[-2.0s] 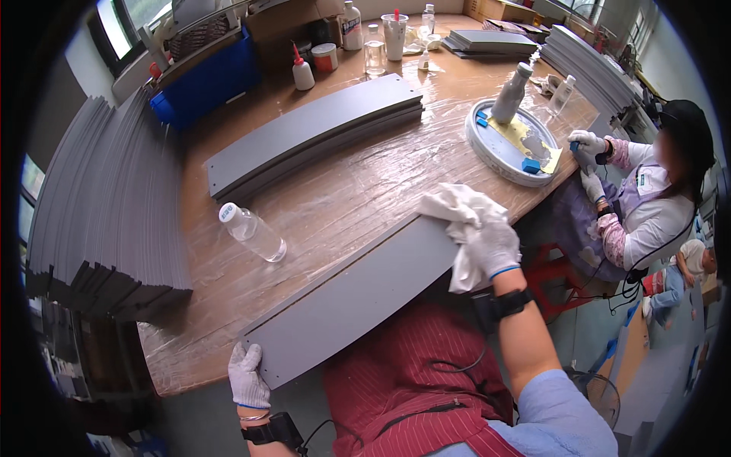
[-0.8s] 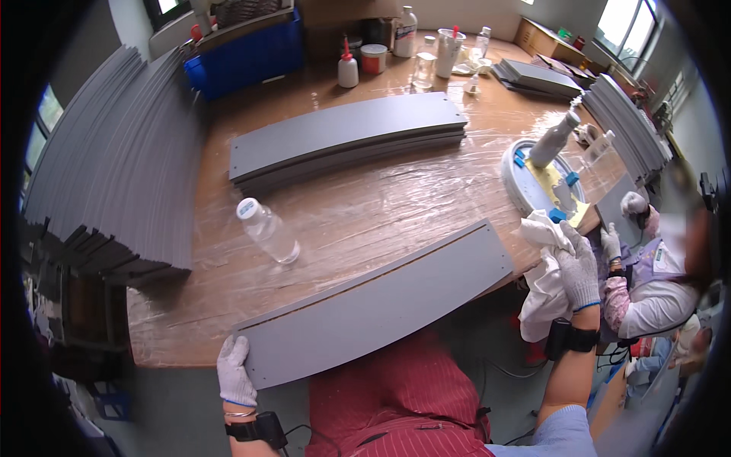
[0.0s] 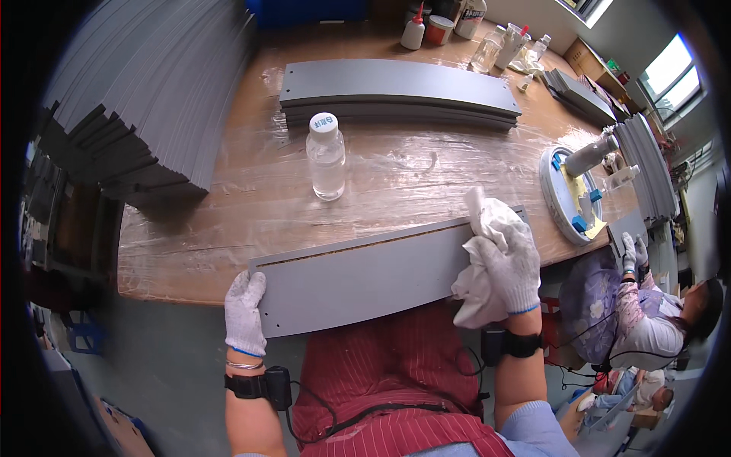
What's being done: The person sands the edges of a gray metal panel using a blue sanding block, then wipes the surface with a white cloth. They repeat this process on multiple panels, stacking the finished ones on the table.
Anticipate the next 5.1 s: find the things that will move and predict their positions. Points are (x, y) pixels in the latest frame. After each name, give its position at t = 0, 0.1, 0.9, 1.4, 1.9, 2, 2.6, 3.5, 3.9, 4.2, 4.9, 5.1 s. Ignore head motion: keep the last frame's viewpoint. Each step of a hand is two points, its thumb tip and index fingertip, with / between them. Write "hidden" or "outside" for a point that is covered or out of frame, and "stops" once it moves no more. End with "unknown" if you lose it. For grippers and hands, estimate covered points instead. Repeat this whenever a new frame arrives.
gray grooved panel: (383, 274) (389, 276) (378, 278) (381, 277) (382, 276) (382, 276) (350, 283) (414, 265) (380, 275) (382, 276) (397, 256) (382, 275)
white cloth: (482, 251) (453, 228) (429, 234) (462, 252) (444, 254) (458, 247) (394, 260) (356, 280) (427, 251) (442, 253) (344, 284) (338, 353)
left hand: (259, 274)/(262, 268) (260, 272)/(264, 266) (264, 273)/(272, 269) (261, 273)/(269, 268) (262, 272)/(270, 267) (261, 272)/(269, 267) (267, 272)/(274, 267) (268, 270)/(274, 264) (267, 270)/(273, 265) (266, 271)/(272, 264) (224, 260)/(268, 255) (226, 261)/(271, 259)
right hand: (472, 246)/(480, 237) (433, 243)/(441, 234) (413, 244)/(425, 232) (441, 272)/(454, 258) (435, 272)/(443, 261) (444, 266)/(453, 256) (369, 295)/(380, 269) (343, 314)/(354, 287) (426, 268)/(439, 256) (430, 274)/(443, 260) (272, 306)/(258, 272) (322, 368)/(310, 347)

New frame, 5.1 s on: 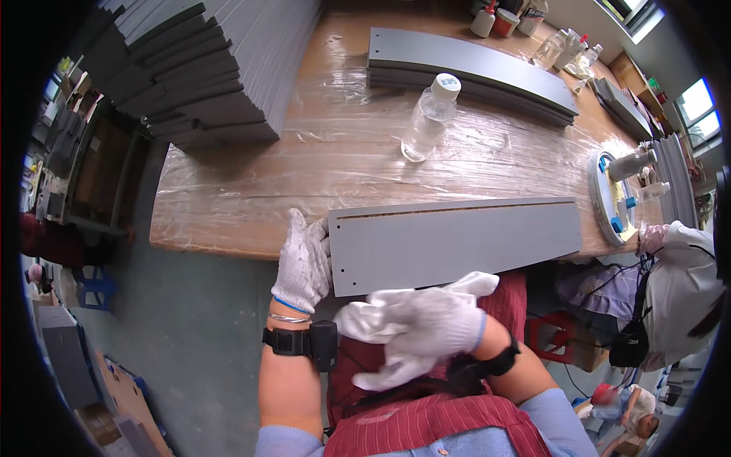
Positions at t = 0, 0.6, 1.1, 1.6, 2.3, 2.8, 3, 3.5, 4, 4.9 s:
gray grooved panel: (451, 243) (445, 241) (477, 219) (477, 219) (477, 219) (477, 219) (477, 219) (464, 229) (462, 232) (451, 235)
white cloth: (394, 320) (517, 147) (532, 164) stops
thin metal scraper blade: hidden hidden (385, 111) (357, 122) (312, 144) (396, 272) (449, 230) (413, 215) hidden hidden
left hand: (294, 212)/(341, 216) (353, 235)/(347, 210) (371, 112)/(363, 103) (348, 117)/(339, 113) (321, 166)/(323, 169) (416, 324)/(422, 335) (398, 298)/(406, 301) (335, 278)/(354, 266) (336, 277)/(359, 267) (307, 277)/(355, 267)
right hand: (393, 332)/(381, 309) (544, 128)/(550, 113) (446, 175)/(442, 173) (482, 234)/(478, 227) (481, 285)/(471, 267) (421, 313)/(413, 321) (472, 263)/(465, 253) (422, 236)/(421, 215) (371, 260)/(356, 244) (371, 284)/(349, 275)

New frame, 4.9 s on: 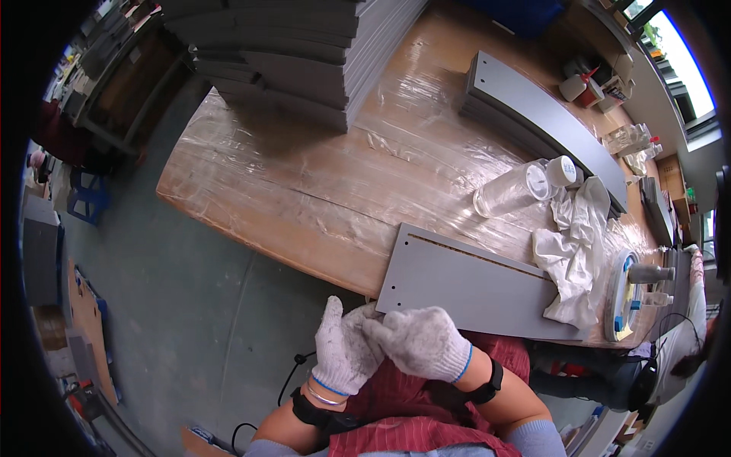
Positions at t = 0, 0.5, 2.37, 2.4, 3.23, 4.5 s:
gray grooved panel: (482, 292) (489, 293) (437, 308) (435, 307) (461, 302) (475, 302)
white cloth: (574, 246) (574, 246) (574, 246) (574, 246) (586, 236) (586, 233)
thin metal scraper blade: hidden hidden (475, 329) (495, 328) (540, 192) (540, 192)
left hand: (328, 296)/(384, 302) (325, 296)/(380, 299) (272, 284)/(282, 273) (270, 285)/(279, 274) (290, 278)/(300, 268) (316, 277)/(321, 268)
right hand: (396, 325)/(376, 309) (394, 267)/(388, 246) (486, 352)/(491, 335) (507, 350)/(513, 337) (566, 271)/(572, 258) (620, 323)/(622, 324)

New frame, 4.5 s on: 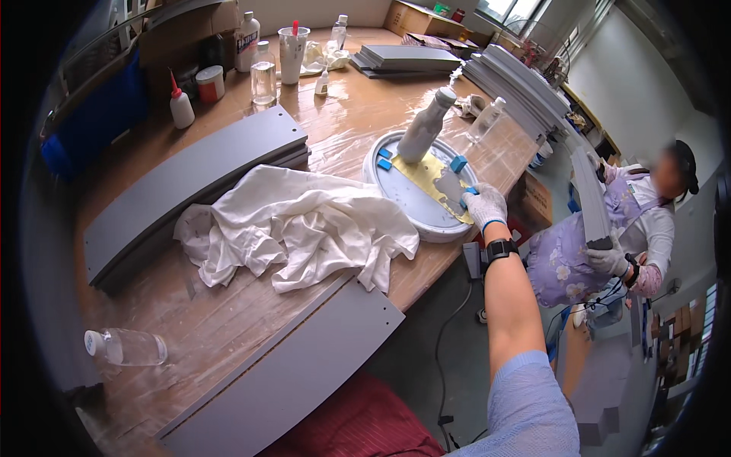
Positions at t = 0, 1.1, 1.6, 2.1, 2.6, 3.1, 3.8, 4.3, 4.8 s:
gray grooved panel: (291, 368) (273, 389) outside outside outside outside outside hidden outside
blue sanding block: (469, 194) (460, 169) outside hidden hidden hidden hidden hidden hidden
left hand: outside/(185, 452) outside/(191, 453) outside unknown
right hand: (466, 197)/(472, 191) (465, 169)/(460, 163) outside unknown

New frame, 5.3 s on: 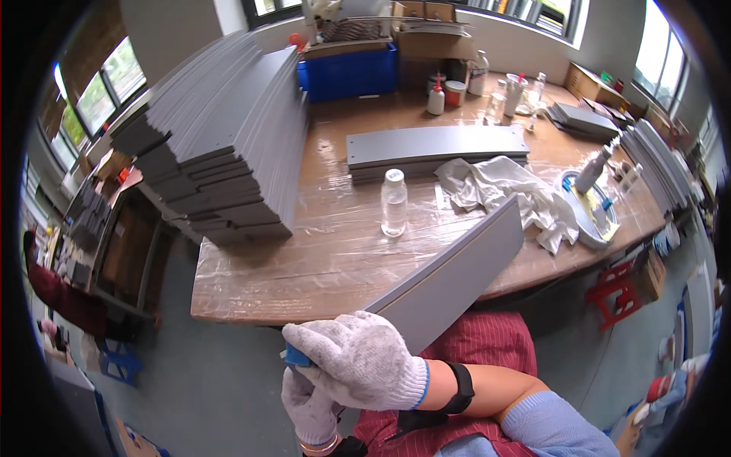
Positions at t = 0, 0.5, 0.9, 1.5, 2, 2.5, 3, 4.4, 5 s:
gray grooved panel: (440, 291) (432, 288) (406, 298) (388, 295) (385, 297) (386, 293) (396, 296) (459, 285) (477, 300)
blue sanding block: (297, 355) (374, 293) (505, 203) (517, 197) (506, 235) (524, 238) (478, 288) (421, 388) (477, 401)
left hand: (327, 377)/(307, 354) (283, 386)/(260, 356) (256, 374)/(241, 352) (253, 359)/(241, 342) (259, 356)/(253, 347) (265, 355)/(273, 353) (273, 359)/(276, 350) (392, 333)/(392, 308) (440, 336)/(441, 305)
right hand: (315, 362)/(300, 321) (384, 294)/(388, 263) (502, 208)/(508, 196) (516, 198)/(513, 194) (507, 238)/(508, 231) (520, 243)/(527, 232) (472, 294)/(485, 276) (422, 391)/(429, 372) (472, 397)/(486, 401)

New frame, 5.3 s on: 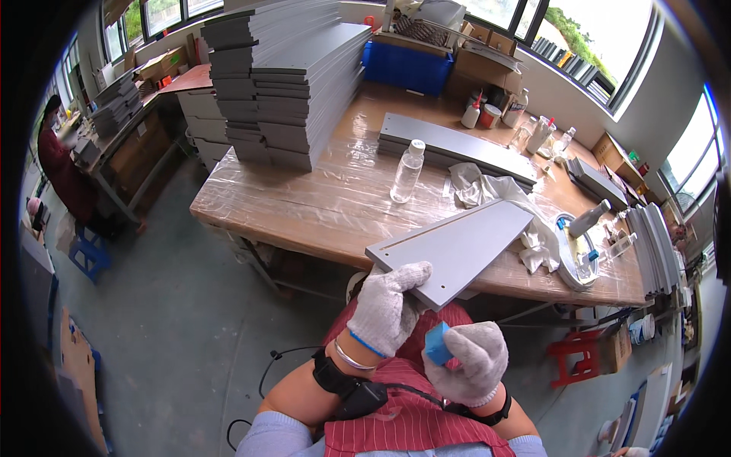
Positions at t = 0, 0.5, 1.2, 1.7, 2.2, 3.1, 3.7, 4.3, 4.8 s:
gray grooved panel: (459, 249) (464, 254) (434, 247) (428, 243) (410, 260) (375, 280) (395, 271) (373, 279) (378, 271)
blue sanding block: (439, 344) (490, 310) (487, 284) (363, 308) (371, 186) (443, 221) (510, 214) (496, 242) (512, 251)
left hand: (422, 268)/(430, 250) (405, 288)/(393, 241) (366, 270)/(374, 269) (317, 241)/(383, 246) (363, 273)/(368, 261) (275, 315)/(273, 290) (252, 299)/(248, 273) (240, 287)/(241, 282) (244, 281)/(248, 284)
right hand: (437, 349)/(452, 330) (507, 316)/(486, 291) (488, 300)/(487, 267) (370, 319)/(351, 286) (369, 200)/(372, 173) (431, 230)/(441, 216) (503, 216)/(511, 212) (495, 243)/(495, 243) (507, 255)/(517, 250)

